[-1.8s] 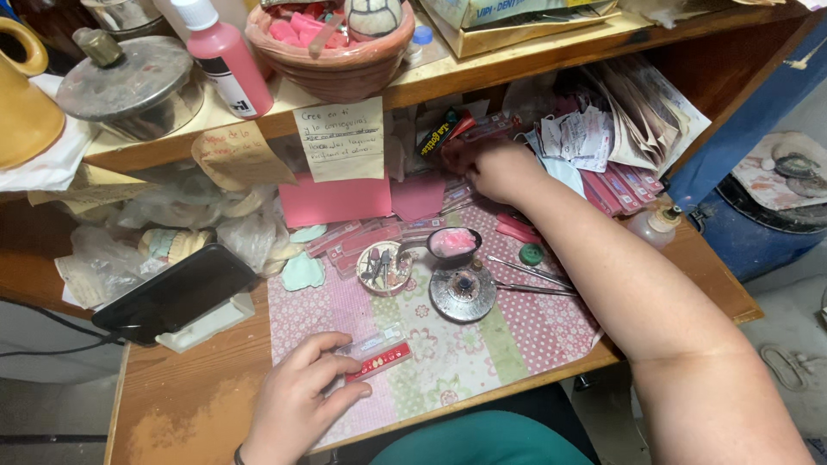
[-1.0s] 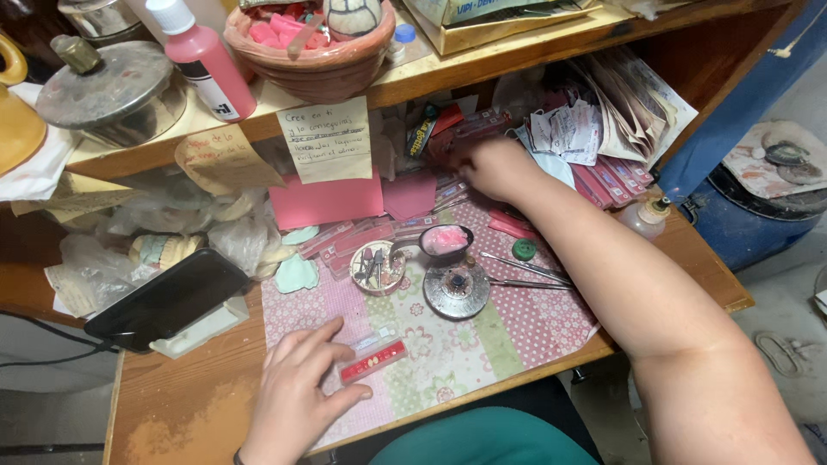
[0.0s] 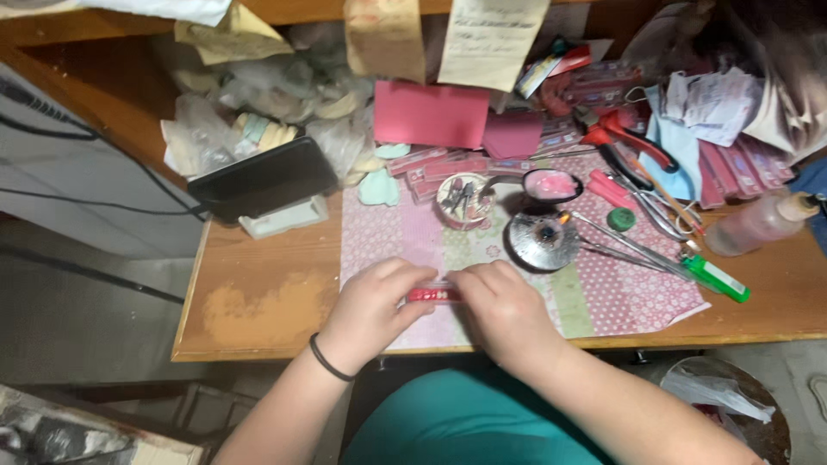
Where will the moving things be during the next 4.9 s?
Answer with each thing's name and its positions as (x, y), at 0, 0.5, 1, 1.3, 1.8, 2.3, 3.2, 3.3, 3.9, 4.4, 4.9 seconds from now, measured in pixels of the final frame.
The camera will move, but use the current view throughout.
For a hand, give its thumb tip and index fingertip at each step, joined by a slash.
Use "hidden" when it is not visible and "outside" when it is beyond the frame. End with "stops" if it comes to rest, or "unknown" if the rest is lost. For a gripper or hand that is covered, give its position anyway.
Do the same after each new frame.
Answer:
small red and clear case of denture teeth: (433, 293) (442, 294) (444, 295) (488, 319) (503, 315) (569, 129) (559, 132) stops
left hand: (433, 305)/(435, 276) (433, 309)/(436, 297) (453, 305)/(445, 304) (499, 343)/(494, 319) (486, 340)/(486, 310) (459, 292)/(449, 299) (462, 300)/(448, 308) (464, 301)/(448, 308) (469, 305)/(449, 309) (465, 346)/(461, 284) (352, 276)/(293, 233)
right hand: (458, 291)/(452, 279) (456, 302)/(458, 298) (488, 312)/(470, 287) (527, 334)/(524, 328) (558, 331)/(567, 318) (594, 121)/(595, 125) (587, 134)/(584, 121) (585, 132)/(579, 121) (593, 133)/(573, 117) (625, 113)/(611, 95) (551, 315)/(539, 308)

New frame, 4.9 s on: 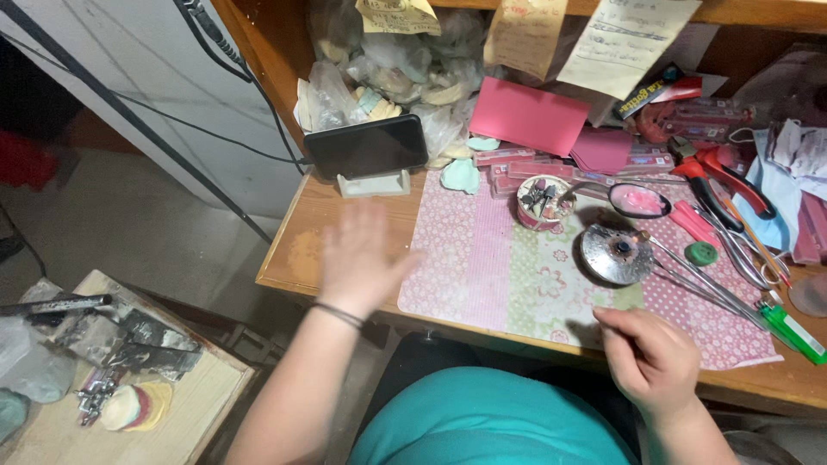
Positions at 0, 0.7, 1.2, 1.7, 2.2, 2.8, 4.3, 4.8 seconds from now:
translucent white plastic bag: hidden hidden outside outside (7, 352) outside (381, 237) (377, 236)
left hand: (426, 248)/(380, 202) (283, 309)/(277, 295) (292, 406)/(244, 372) outside/(180, 391) outside outside (346, 256)/(348, 233) (350, 270)/(330, 232)
right hand: (611, 325)/(600, 316) (474, 317)/(490, 273) (316, 373)/(291, 310) outside/(147, 457) (215, 438)/(210, 426) outside/(157, 464) (398, 258)/(399, 244) (388, 272)/(424, 236)

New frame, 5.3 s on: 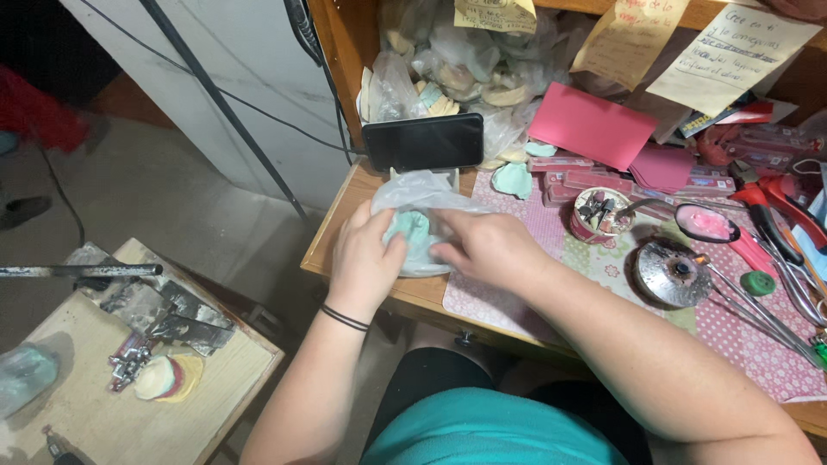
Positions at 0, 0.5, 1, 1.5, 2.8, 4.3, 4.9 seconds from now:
large mint green dental impression: (411, 230) (426, 235) (454, 214) (523, 252) (538, 245) (558, 253) (558, 253)
left hand: (399, 238)/(394, 212) (428, 256)/(411, 220) (413, 245)/(383, 222) (490, 283)/(483, 239) (526, 257)/(531, 229) (419, 278)/(402, 217) (427, 246)/(405, 225)
right hand: (438, 249)/(438, 218) (422, 250)/(430, 223) (466, 213)/(464, 195) (524, 250)/(547, 204) (551, 258)/(562, 231) (449, 260)/(445, 227) (437, 267)/(436, 211)

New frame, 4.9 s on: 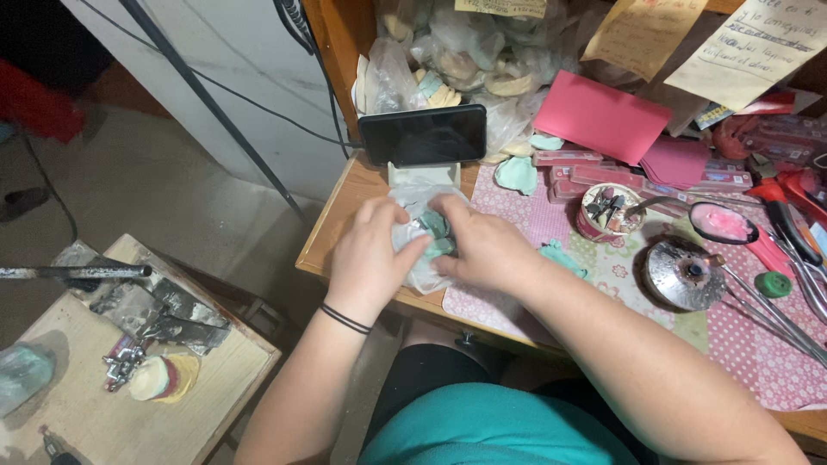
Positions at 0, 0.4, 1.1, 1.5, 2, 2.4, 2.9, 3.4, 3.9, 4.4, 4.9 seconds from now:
translucent white plastic bag: (424, 235) (429, 229) (438, 229) (436, 233) (440, 250) (436, 254) (424, 245) (421, 231) (422, 230) (401, 227) (412, 238)
mint green impression fragment: (433, 226) (432, 229) (494, 206) (514, 244) hidden hidden hidden (517, 247) stops
mint green impression fragment: hidden hidden (432, 224) (432, 224) (437, 230) (449, 265) (473, 249) (503, 228) (493, 227) stops
left hand: (427, 246)/(403, 224) (416, 238)/(419, 232) (433, 245)/(421, 230) (426, 245)/(419, 232) (435, 237)/(427, 238) (438, 262)/(436, 240) (404, 252)/(409, 235) (403, 236)/(401, 227) (399, 231)/(404, 221) (497, 272)/(503, 263) (381, 252)/(370, 246)
right hand: (437, 268)/(436, 208) (445, 268)/(441, 237) (521, 206)/(517, 195) (523, 231)/(511, 214) (457, 242)/(449, 230) (479, 255)/(456, 234) (482, 259)/(475, 248) (502, 242)/(501, 221) (513, 222)/(497, 213) (553, 189)/(550, 178) (410, 254)/(400, 232)

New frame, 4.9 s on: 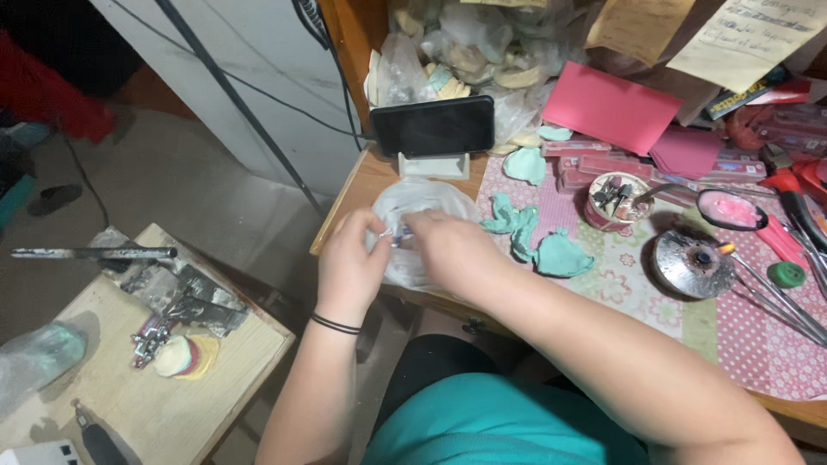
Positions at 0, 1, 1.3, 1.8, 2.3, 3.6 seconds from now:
translucent white plastic bag: (420, 226) (386, 236) (387, 234) (410, 235) (377, 220) outside
small white and blue wrapper: (402, 235) hidden hidden hidden (424, 168) outside
left hand: (390, 240)/(379, 234) (341, 267)/(356, 257) (333, 272)/(343, 232) (367, 271)/(381, 221) (365, 234)/(333, 195) outside
right hand: (417, 241)/(408, 220) (411, 235)/(408, 231) (409, 237)/(410, 250) (404, 215)/(397, 208) (424, 176)/(435, 159) outside

